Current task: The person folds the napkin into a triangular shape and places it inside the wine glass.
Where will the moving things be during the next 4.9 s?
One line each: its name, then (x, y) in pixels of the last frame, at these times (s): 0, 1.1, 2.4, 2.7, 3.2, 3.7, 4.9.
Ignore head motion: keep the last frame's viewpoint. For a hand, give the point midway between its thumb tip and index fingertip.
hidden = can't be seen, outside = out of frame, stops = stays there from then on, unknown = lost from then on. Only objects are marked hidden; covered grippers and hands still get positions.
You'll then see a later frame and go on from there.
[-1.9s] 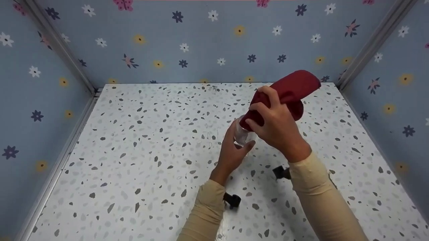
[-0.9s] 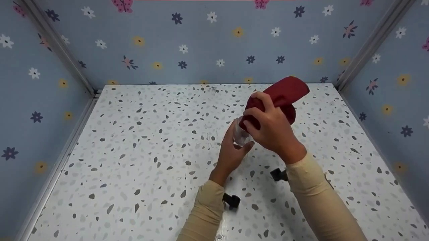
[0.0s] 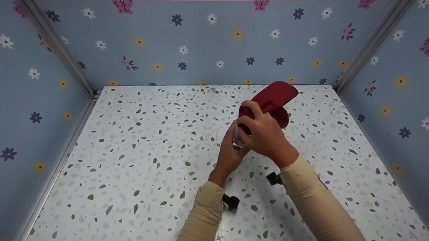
dark red cloth napkin: (269, 104) (268, 107) (258, 117) (258, 118) (254, 120) stops
right hand: (234, 122) (233, 122) (235, 120) (238, 119) (243, 118) (244, 122) (248, 124)

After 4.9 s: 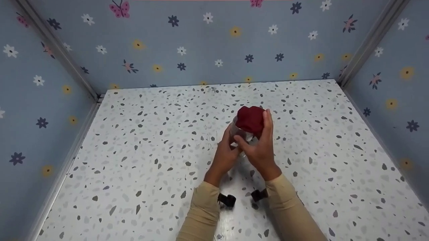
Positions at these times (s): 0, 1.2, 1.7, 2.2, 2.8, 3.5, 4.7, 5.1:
clear wine glass: (240, 133) (242, 133) (244, 133) (246, 135) stops
left hand: (235, 128) (226, 129) (224, 121) (240, 122) (246, 120) (241, 118) (237, 116) (232, 115)

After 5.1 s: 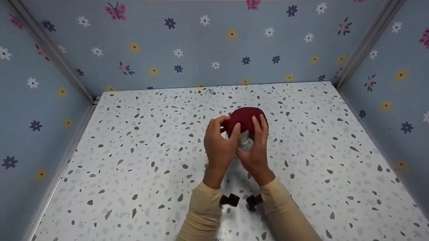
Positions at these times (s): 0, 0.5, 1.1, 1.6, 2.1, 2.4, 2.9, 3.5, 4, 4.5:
dark red cloth napkin: (244, 120) (242, 118) (241, 118) (240, 118) (240, 118) (240, 117) (238, 117) (236, 118) (235, 118) (241, 116)
left hand: (229, 118) (226, 119) (227, 117) (222, 119) (222, 118) (223, 119) (224, 119) (215, 123) (209, 121) (220, 120)
right hand: (237, 127) (238, 126) (239, 126) (238, 126) (237, 127) (238, 127) (238, 126) (241, 126) (242, 125) (246, 124)

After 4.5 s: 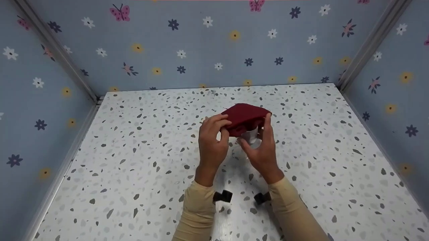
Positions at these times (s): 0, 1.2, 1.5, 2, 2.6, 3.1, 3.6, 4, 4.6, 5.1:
clear wine glass: (251, 136) (254, 134) (254, 134) (256, 134) (259, 133) stops
left hand: (222, 121) (221, 119) (220, 119) (224, 123) (221, 126) (221, 124) (212, 122) (209, 126) (211, 132) (213, 134)
right hand: (248, 125) (246, 125) (247, 124) (248, 123) (252, 122) stops

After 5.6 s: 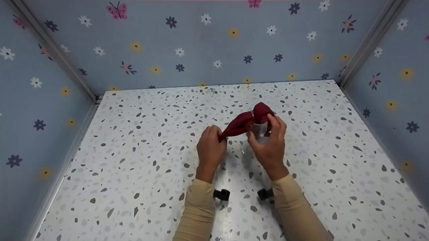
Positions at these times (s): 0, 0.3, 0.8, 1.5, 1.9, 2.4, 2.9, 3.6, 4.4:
clear wine glass: (259, 130) (259, 130) (258, 130) (258, 130) (257, 130) (258, 130) (257, 130) (255, 129) (249, 130)
left hand: (216, 134) (217, 134) (216, 134) (223, 125) (225, 126) (229, 128) (235, 129) stops

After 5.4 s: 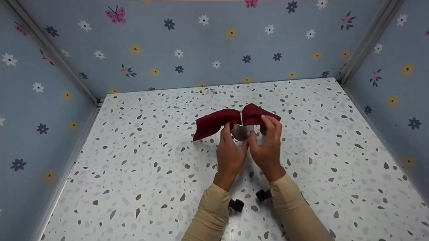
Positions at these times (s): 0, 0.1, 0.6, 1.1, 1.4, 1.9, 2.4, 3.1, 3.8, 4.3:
right hand: (253, 121) (256, 120) (259, 119) (259, 121) (258, 122) (256, 123) (254, 124) (257, 123) (264, 125) (265, 125)

